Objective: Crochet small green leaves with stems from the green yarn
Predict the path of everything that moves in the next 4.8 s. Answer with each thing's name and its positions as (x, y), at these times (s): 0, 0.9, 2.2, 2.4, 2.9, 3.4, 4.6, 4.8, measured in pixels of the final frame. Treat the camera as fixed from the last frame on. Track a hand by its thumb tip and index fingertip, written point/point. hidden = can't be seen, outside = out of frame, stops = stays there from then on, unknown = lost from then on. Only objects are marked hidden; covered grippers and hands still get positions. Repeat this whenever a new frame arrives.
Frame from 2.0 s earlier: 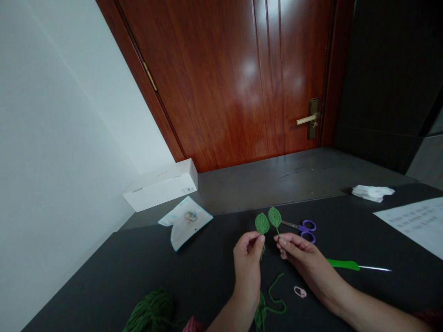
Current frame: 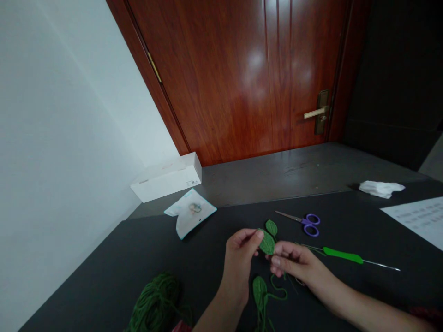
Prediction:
green crocheted leaf with stem: (267, 243) (269, 243) (268, 234) (270, 235) (271, 235) (271, 235) (279, 249) (279, 253)
left hand: (262, 232)/(265, 238) (265, 235)/(268, 240) (272, 244)/(273, 254) (273, 243)/(274, 253) (273, 247)/(273, 256) (273, 246)/(276, 254) (275, 247)/(277, 252) (274, 245)/(275, 248)
right hand: (271, 259)/(275, 269) (275, 250)/(277, 266) (276, 244)/(277, 252) (276, 245)/(279, 253) (276, 245)/(281, 254) (276, 245)/(280, 253) (279, 239)/(279, 245) (279, 242)/(279, 250)

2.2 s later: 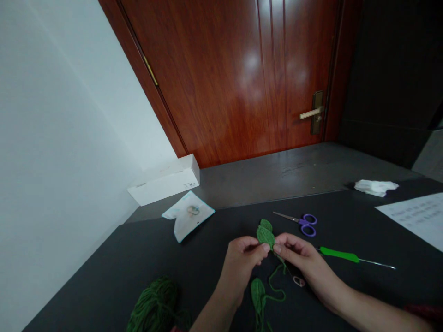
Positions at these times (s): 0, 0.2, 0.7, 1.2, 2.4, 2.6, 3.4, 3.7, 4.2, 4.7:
green crocheted leaf with stem: (266, 236) (267, 237) (268, 237) (268, 236) (276, 251) (276, 255) (276, 253) (275, 257) (274, 262) (270, 257)
right hand: (273, 246)/(274, 254) (273, 247)/(277, 255) (273, 247)/(279, 256) (273, 247)/(278, 255) (277, 241)/(276, 247) (276, 244)/(277, 252) (279, 239)/(279, 254) (274, 246)/(275, 254) (273, 253)/(275, 262) (269, 264)/(283, 276)

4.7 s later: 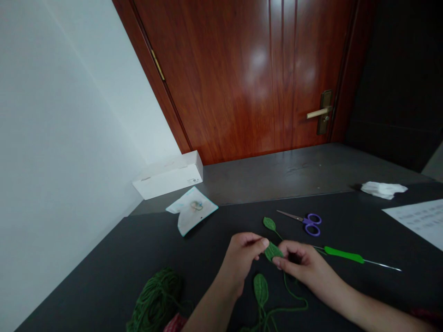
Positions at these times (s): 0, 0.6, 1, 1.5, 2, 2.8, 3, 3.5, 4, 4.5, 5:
green crocheted leaf with stem: (273, 253) (272, 255) (265, 243) (268, 236) (270, 241) (273, 245) (272, 243) (274, 246) (275, 252) (276, 250) (280, 255)
left hand: (269, 240)/(271, 250) (271, 241)/(268, 253) (256, 225)/(258, 239) (269, 239)/(269, 250) (273, 244)/(271, 252) (278, 249)/(274, 255) (276, 246)/(274, 253) (278, 249)/(274, 257) (280, 254)/(277, 257) (275, 245)/(276, 249) (279, 247)/(279, 247)
right hand: (273, 259)/(286, 271) (271, 262)/(284, 274) (272, 256)/(272, 266) (274, 250)/(274, 260) (278, 246)/(277, 252) (279, 246)/(283, 254) (279, 245)/(284, 254) (282, 238)/(282, 251) stops

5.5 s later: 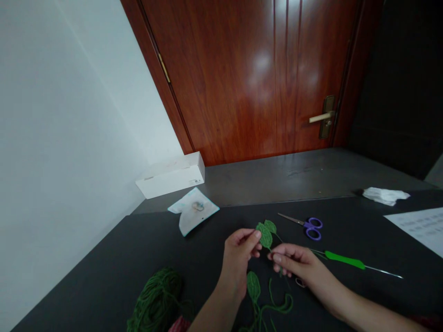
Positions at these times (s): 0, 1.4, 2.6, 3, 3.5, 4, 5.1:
green crocheted leaf with stem: (264, 236) (265, 237) (285, 256) (282, 250) (281, 247) (277, 252) (274, 258)
left hand: (260, 233)/(262, 237) (272, 250)/(271, 256) (289, 272)/(287, 266) (280, 265)/(279, 245) (273, 255)/(279, 255) (274, 257)/(276, 247) (271, 251)/(276, 251)
right hand: (272, 256)/(270, 262) (272, 259)/(276, 272) (277, 243)/(288, 260) (281, 240)/(282, 252) (281, 238)/(281, 247) (278, 247)/(275, 244) (276, 252)/(276, 255)

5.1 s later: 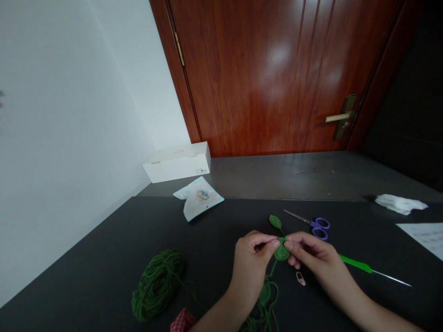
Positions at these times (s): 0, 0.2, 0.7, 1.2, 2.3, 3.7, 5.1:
green crocheted leaf with stem: (282, 250) (282, 253) (280, 259) (280, 261) (278, 251) (269, 234) (291, 250)
left hand: (278, 243)/(283, 243) (278, 244)/(284, 247) (279, 247)/(282, 248) (282, 249)/(284, 252) (277, 239)/(280, 240) (263, 223)/(267, 234) (293, 264)/(293, 273)
right hand: (285, 244)/(284, 247) (284, 247)/(284, 251) (280, 249)/(281, 256) (275, 259)/(285, 276) (275, 255)/(279, 269) (279, 251)/(278, 261) (288, 234)/(285, 236)

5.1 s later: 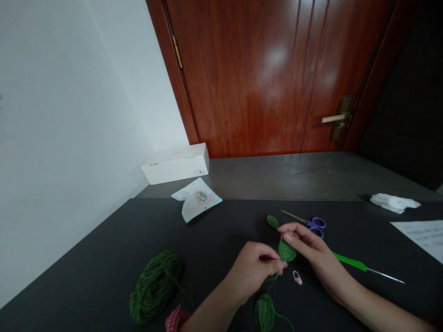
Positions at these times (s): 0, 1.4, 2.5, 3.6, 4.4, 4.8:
green crocheted leaf with stem: (287, 249) hidden (261, 225) stops
right hand: (285, 234)/(281, 235) (301, 263)/(292, 256) (273, 242)/(269, 236) (276, 231)/(272, 222) (283, 231)/(275, 224) (280, 240)/(266, 241)

